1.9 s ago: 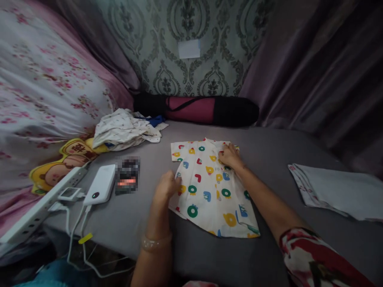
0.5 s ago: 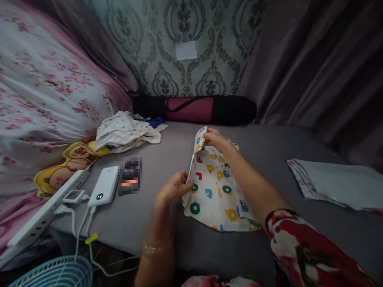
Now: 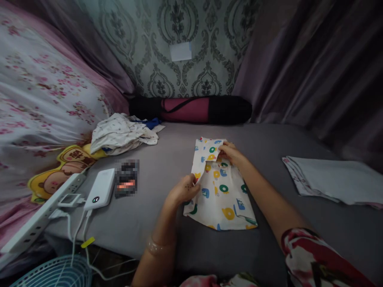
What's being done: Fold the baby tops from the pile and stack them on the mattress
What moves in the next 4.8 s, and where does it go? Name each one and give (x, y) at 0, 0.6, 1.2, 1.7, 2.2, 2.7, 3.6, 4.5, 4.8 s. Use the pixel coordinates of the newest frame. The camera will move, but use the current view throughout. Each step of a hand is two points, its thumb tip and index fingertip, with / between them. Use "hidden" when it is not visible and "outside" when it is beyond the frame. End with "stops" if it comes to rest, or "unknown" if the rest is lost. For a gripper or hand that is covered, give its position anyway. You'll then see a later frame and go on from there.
left hand: (200, 186)/(198, 187) (203, 191)/(201, 192) (204, 191)/(205, 193) (203, 193)/(204, 194) (202, 190)/(203, 177) (203, 194)/(205, 178) (212, 206)/(206, 187) (190, 205)/(194, 195) (179, 200)/(182, 191)
right hand: (218, 149)/(216, 145) (216, 143)/(216, 138) (199, 141)/(200, 142) (198, 141)/(198, 140) (193, 148)/(193, 143) (191, 149)/(193, 141) (193, 150)/(195, 142) (187, 167)/(189, 157) (182, 190)/(185, 176)

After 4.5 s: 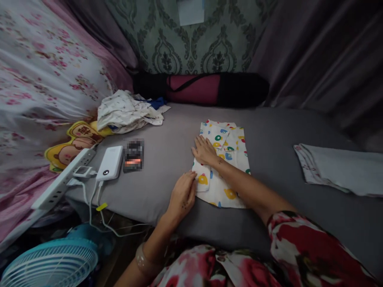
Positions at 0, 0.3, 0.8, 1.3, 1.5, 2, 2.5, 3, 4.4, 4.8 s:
white baby top with colorful letter print: (223, 162) (223, 161) (224, 162) (224, 162) (225, 163) (224, 162) (225, 163) (226, 153) (225, 149) (225, 150)
left hand: (194, 184)/(199, 175) (184, 179)/(187, 171) (209, 182)/(210, 168) (221, 209)/(223, 185) (220, 211)/(222, 188) (199, 200)/(206, 194) (191, 187)/(204, 180) (197, 170)/(199, 171) (216, 172)/(217, 160) (214, 174)/(214, 161)
right hand: (192, 149)/(195, 139) (187, 171)/(190, 157) (229, 178)/(232, 163) (228, 208)/(223, 187) (232, 210)/(225, 191) (251, 208)/(243, 199) (259, 199)/(245, 183) (255, 183)/(245, 180) (226, 182)/(219, 166) (226, 179)/(216, 168)

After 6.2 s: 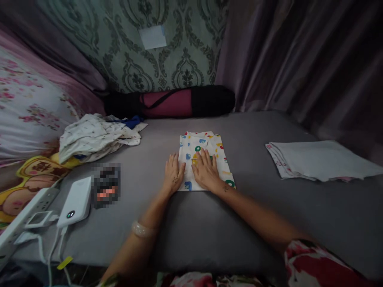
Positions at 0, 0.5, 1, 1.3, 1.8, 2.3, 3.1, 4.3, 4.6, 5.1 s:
left hand: (183, 163)/(179, 154) (164, 157)/(162, 153) (159, 157)/(158, 154) (160, 157)/(159, 154) (195, 174)/(194, 161) (205, 184)/(201, 167) (202, 183)/(200, 169) (199, 177)/(195, 164) (196, 178)/(194, 165) (187, 189)/(187, 180)
right hand: (194, 165)/(198, 152) (185, 165)/(189, 152) (172, 168)/(177, 155) (167, 172)/(171, 159) (203, 173)/(202, 158) (202, 159)/(201, 149) (201, 138)/(207, 132) (197, 142)/(199, 135) (212, 148)/(210, 141) (231, 193)/(226, 187)

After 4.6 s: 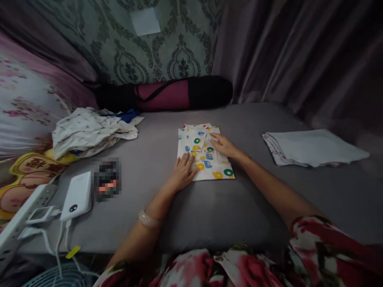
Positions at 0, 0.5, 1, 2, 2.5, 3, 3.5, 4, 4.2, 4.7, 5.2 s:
left hand: (197, 169)/(194, 157) (189, 179)/(188, 171) (186, 178)/(186, 178) (179, 175)/(180, 174) (178, 146)/(180, 146) (180, 138)/(180, 138) (181, 139)/(179, 140) (179, 145)/(176, 146) (182, 154)/(179, 155) (182, 158)/(179, 155) (196, 145)/(196, 140)
right hand: (212, 139)/(209, 133) (231, 181)/(226, 176) (236, 177)/(224, 168) (240, 173)/(230, 171) (225, 141)/(223, 144) (220, 136)/(221, 139) (219, 137)/(222, 139) (224, 141)/(224, 143) (224, 149)/(224, 148) (225, 153)/(225, 150) (206, 143)/(201, 136)

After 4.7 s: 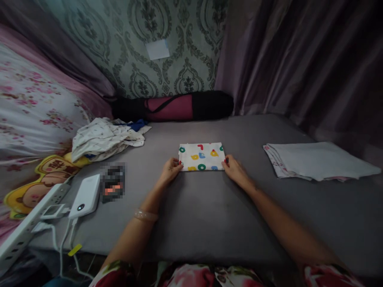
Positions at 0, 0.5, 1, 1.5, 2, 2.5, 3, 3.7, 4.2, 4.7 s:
left hand: (182, 165)/(180, 163) (196, 153)/(196, 148) (198, 155)/(197, 148) (199, 149)/(199, 146) (196, 149)/(192, 143) (193, 151)/(187, 145) (190, 151)/(184, 146) (181, 143)/(180, 143) (184, 142)/(184, 140) (197, 151)/(194, 145)
right hand: (224, 162)/(224, 160) (206, 152)/(201, 145) (201, 155)/(199, 146) (201, 151)/(200, 144) (205, 150)/(207, 142) (210, 150)/(214, 143) (214, 150)/(218, 143) (192, 154)/(195, 145) (191, 154)/(192, 146) (201, 152)/(202, 144)

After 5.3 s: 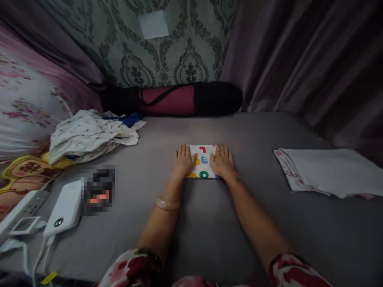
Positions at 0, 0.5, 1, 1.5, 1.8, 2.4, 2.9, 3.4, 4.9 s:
white baby top with colorful letter print: (205, 161) (205, 162) (205, 161) (205, 151) (207, 144) (205, 152) stops
left hand: (195, 154)/(188, 146) (186, 149)/(185, 147) (187, 151)/(186, 148) (182, 145)/(182, 137) (181, 136)/(182, 134) (177, 158)/(187, 160) (199, 149)/(198, 142) (201, 152)/(198, 145) (203, 147)/(201, 141)
right hand: (212, 154)/(218, 146) (222, 150)/(222, 146) (221, 152)/(222, 147) (232, 149)/(225, 145) (234, 137)/(229, 137) (233, 160)/(222, 159) (211, 145)/(210, 136) (204, 151)/(204, 143) (205, 149)/(206, 141)

